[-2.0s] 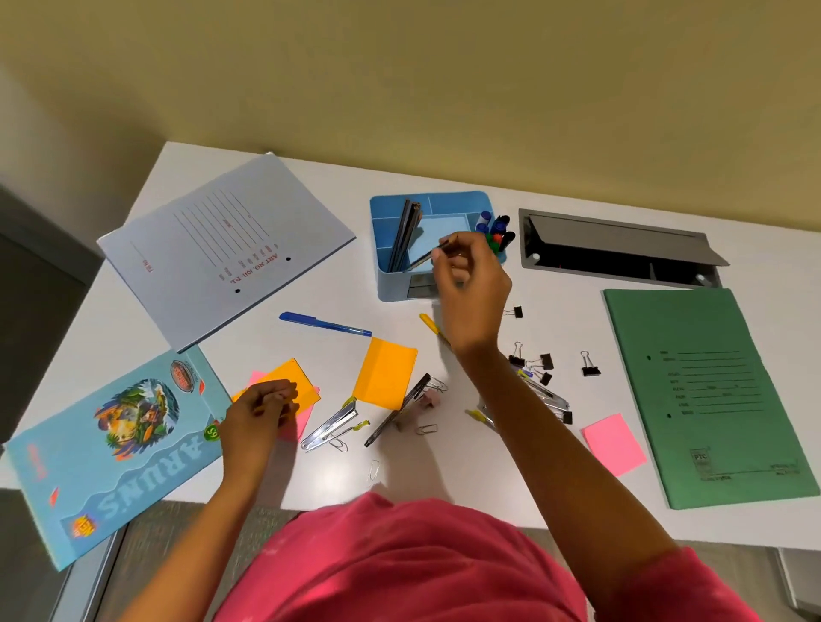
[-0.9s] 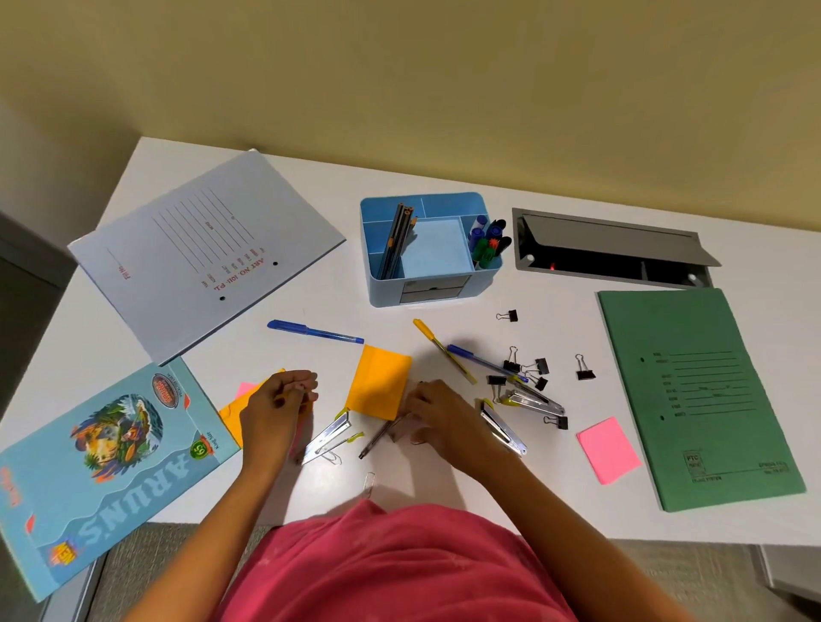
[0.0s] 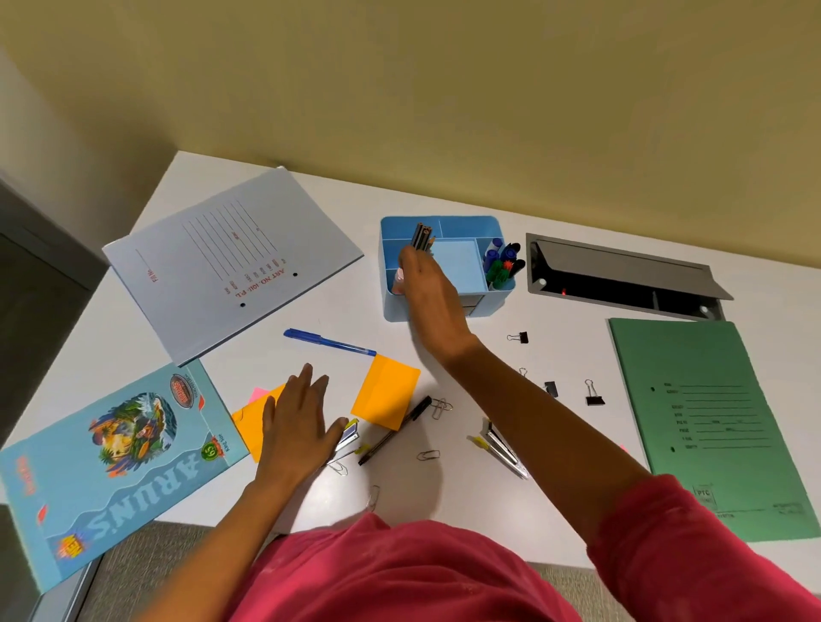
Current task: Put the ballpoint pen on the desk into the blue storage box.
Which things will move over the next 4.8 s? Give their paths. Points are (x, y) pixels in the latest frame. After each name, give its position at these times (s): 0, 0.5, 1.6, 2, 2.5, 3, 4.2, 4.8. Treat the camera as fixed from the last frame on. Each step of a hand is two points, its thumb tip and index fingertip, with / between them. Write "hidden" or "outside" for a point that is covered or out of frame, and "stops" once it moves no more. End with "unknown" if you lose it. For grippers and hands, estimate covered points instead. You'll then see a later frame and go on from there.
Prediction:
blue ballpoint pen: (330, 342) (330, 342) (336, 345) (333, 342) (335, 288) (387, 231) (392, 264) (389, 263)
blue-capped ballpoint pen: hidden hidden hidden hidden hidden hidden (481, 374) (443, 211)
left hand: (346, 416)/(323, 377) (333, 408)/(323, 378) (295, 358)/(306, 348) (301, 348)/(306, 346) (304, 290)/(305, 280) (369, 216)/(375, 212) (345, 295)/(337, 286) (386, 262)/(379, 249)
right hand: (405, 281)/(404, 249) (401, 318)/(398, 304) (385, 257)/(391, 217) (403, 237)/(403, 234) (408, 239)/(417, 231) (457, 259)/(455, 253) (494, 378)/(496, 379) (443, 214)/(445, 207)

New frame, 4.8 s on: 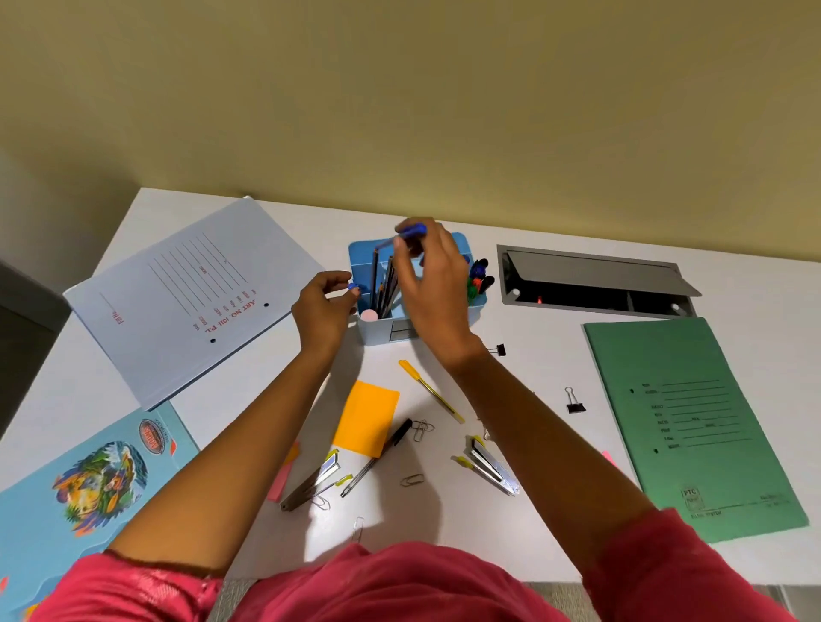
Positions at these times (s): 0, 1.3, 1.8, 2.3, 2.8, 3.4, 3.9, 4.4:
blue-capped ballpoint pen: (402, 237) (380, 265) (365, 288) stops
yellow ballpoint pen: (431, 391) (431, 391) (431, 391) (422, 389) (415, 239) (377, 265) stops
black ballpoint pen: (377, 458) (377, 458) (377, 458) (377, 458) (377, 458) (394, 437) (402, 428) (397, 423)
left hand: (354, 288)/(346, 275) (350, 292)/(338, 273) (364, 303)/(344, 293) (336, 335)/(341, 335) (374, 409)/(380, 410) (399, 422)/(394, 412) (402, 433)/(399, 424) (382, 459)/(381, 448)
right hand: (402, 240)/(404, 232) (383, 246)/(385, 254) (460, 327)/(456, 327) (431, 397)/(433, 396) (409, 236)/(411, 240) (380, 248)/(384, 259) (428, 265)/(422, 260) (437, 319)/(428, 316)

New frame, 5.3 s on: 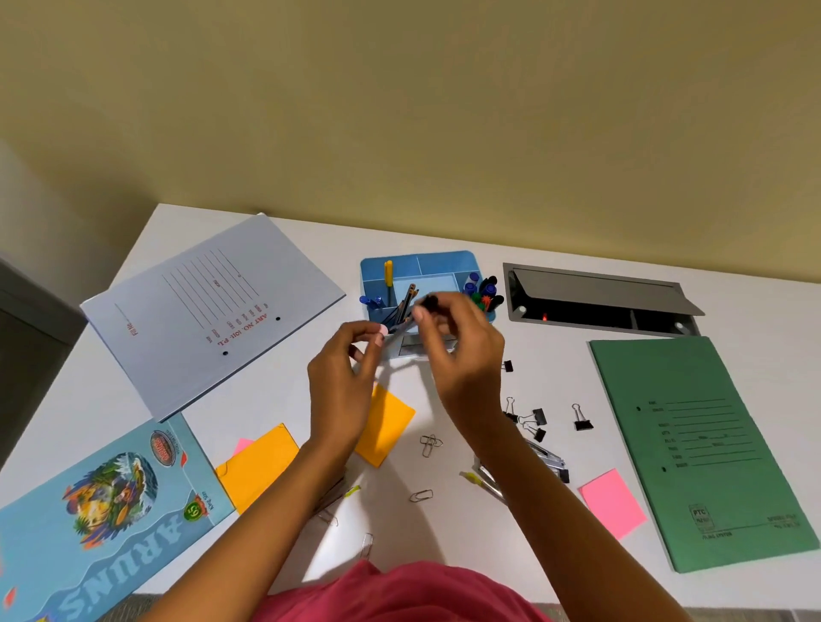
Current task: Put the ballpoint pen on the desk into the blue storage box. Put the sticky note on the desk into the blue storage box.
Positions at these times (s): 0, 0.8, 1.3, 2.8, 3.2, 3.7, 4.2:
blue ballpoint pen: (371, 303) (369, 296) (366, 288) (482, 410) stops
yellow ballpoint pen: (389, 281) (389, 281) (376, 286) (417, 367) stops
black ballpoint pen: (405, 323) (391, 279) hidden hidden hidden hidden hidden
blue storage box: (423, 299) (423, 299) (423, 299) (406, 320) (415, 334) (414, 336) (418, 343)
left hand: (378, 334)/(381, 325) (373, 296)/(363, 287) (343, 308)/(353, 282) (416, 374)/(419, 393) (457, 386)/(469, 408) (352, 367)/(344, 373) (379, 377)/(370, 382)
right hand: (424, 309)/(424, 307) (408, 269)/(389, 247) (380, 302)/(372, 283) (467, 361)/(461, 335) (507, 397)/(500, 375) (605, 488)/(603, 467) (594, 509)/(632, 477)

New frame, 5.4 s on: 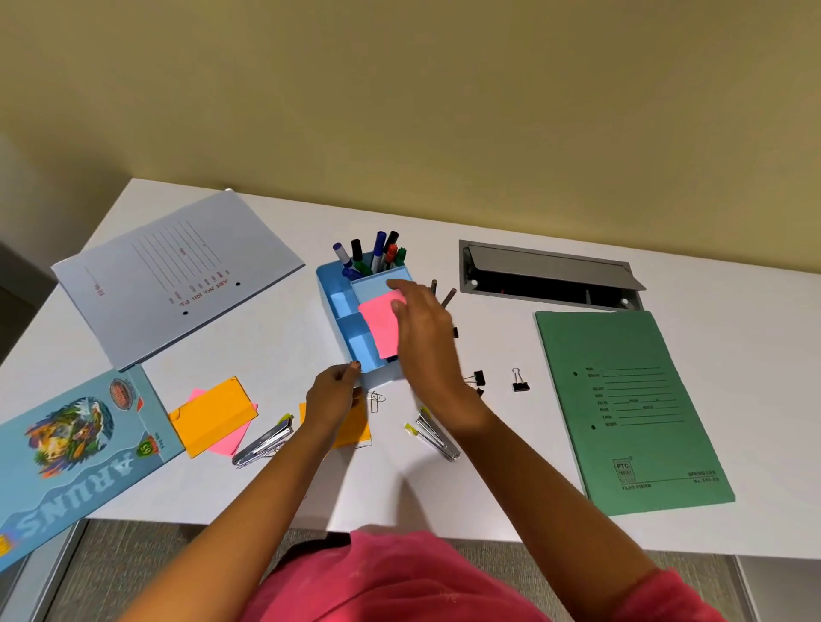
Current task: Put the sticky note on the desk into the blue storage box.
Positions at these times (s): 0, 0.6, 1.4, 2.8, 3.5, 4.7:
pink sticky note pad: (384, 322) (363, 340) (349, 350) (349, 350) (349, 350) hidden
orange sticky note pad: (344, 423) (344, 423) (309, 420) (343, 317) (353, 329) (349, 329)
left hand: (354, 362)/(360, 370) (355, 361)/(360, 369) (289, 385)/(292, 377) (326, 310)/(330, 291) (338, 348)/(337, 318) (261, 377)/(278, 364)
right hand: (399, 302)/(393, 281) (371, 330)/(366, 304) (336, 423)/(322, 404) (370, 317)/(377, 313) (361, 337)/(377, 324) (342, 358)/(338, 328)

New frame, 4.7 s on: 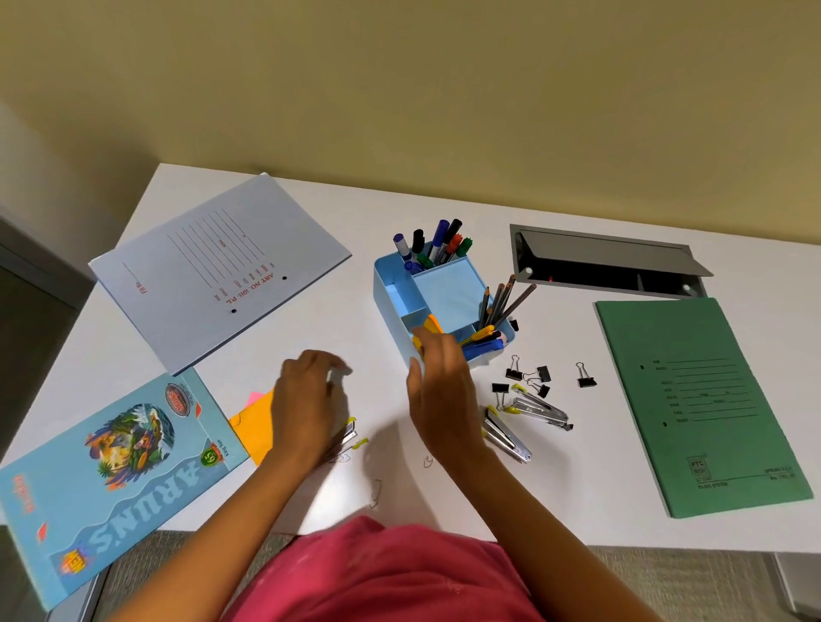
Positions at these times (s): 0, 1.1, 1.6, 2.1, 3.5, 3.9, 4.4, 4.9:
orange sticky note pad: (255, 427) (322, 384) (402, 337) (429, 345) (427, 340) (440, 348) stops
pink sticky note pad: (255, 399) (255, 399) (255, 399) (293, 426) (302, 429) (363, 379) (440, 319) (425, 337)
left hand: (328, 382)/(344, 367) (287, 370)/(301, 369) (327, 359)/(326, 349) (294, 414)/(264, 394) (276, 412)/(284, 406) (344, 370)/(347, 359) (389, 348)/(387, 319) (424, 365)/(418, 337)
right hand: (418, 362)/(414, 331) (378, 378)/(381, 350) (435, 333)/(432, 324) (446, 330)/(445, 329) (430, 371)/(416, 351) (373, 388)/(390, 359) (454, 340)/(461, 333) (436, 348)/(443, 320)

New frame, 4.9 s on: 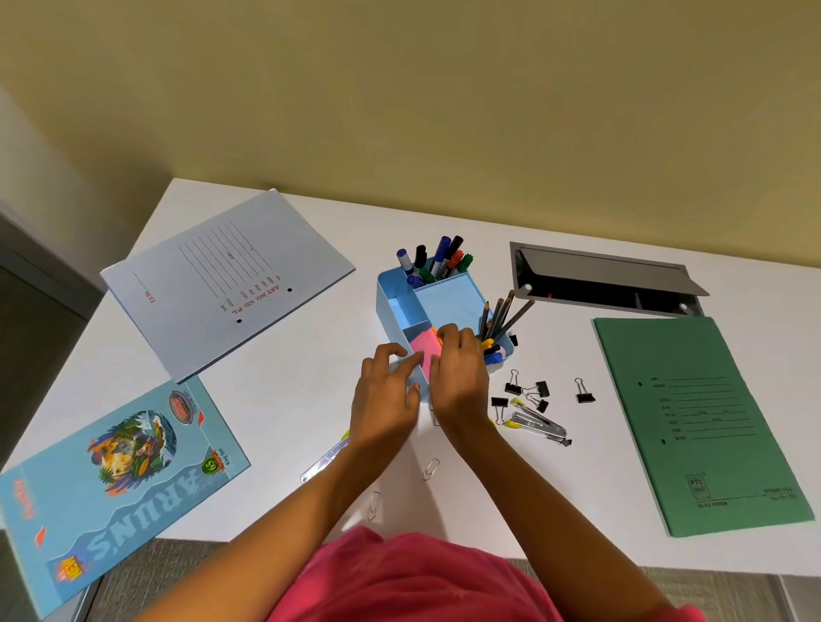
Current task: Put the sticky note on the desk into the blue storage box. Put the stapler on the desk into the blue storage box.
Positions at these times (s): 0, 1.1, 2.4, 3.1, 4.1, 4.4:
silver and yellow stapler: hidden (489, 431) (412, 309) (407, 317) stops
silver and yellow stapler: (538, 422) (538, 422) (538, 422) (538, 422) (515, 419) (525, 411)
left hand: (425, 377)/(419, 349) (394, 375)/(397, 356) (393, 319)/(394, 301) (398, 322)/(400, 308) (390, 341)/(395, 305) (384, 333)/(388, 299)
right hand: (437, 360)/(444, 333) (481, 449)/(490, 433) (399, 304)/(416, 286) (402, 310)/(414, 301) (512, 439)/(514, 409) (510, 418)/(528, 396)

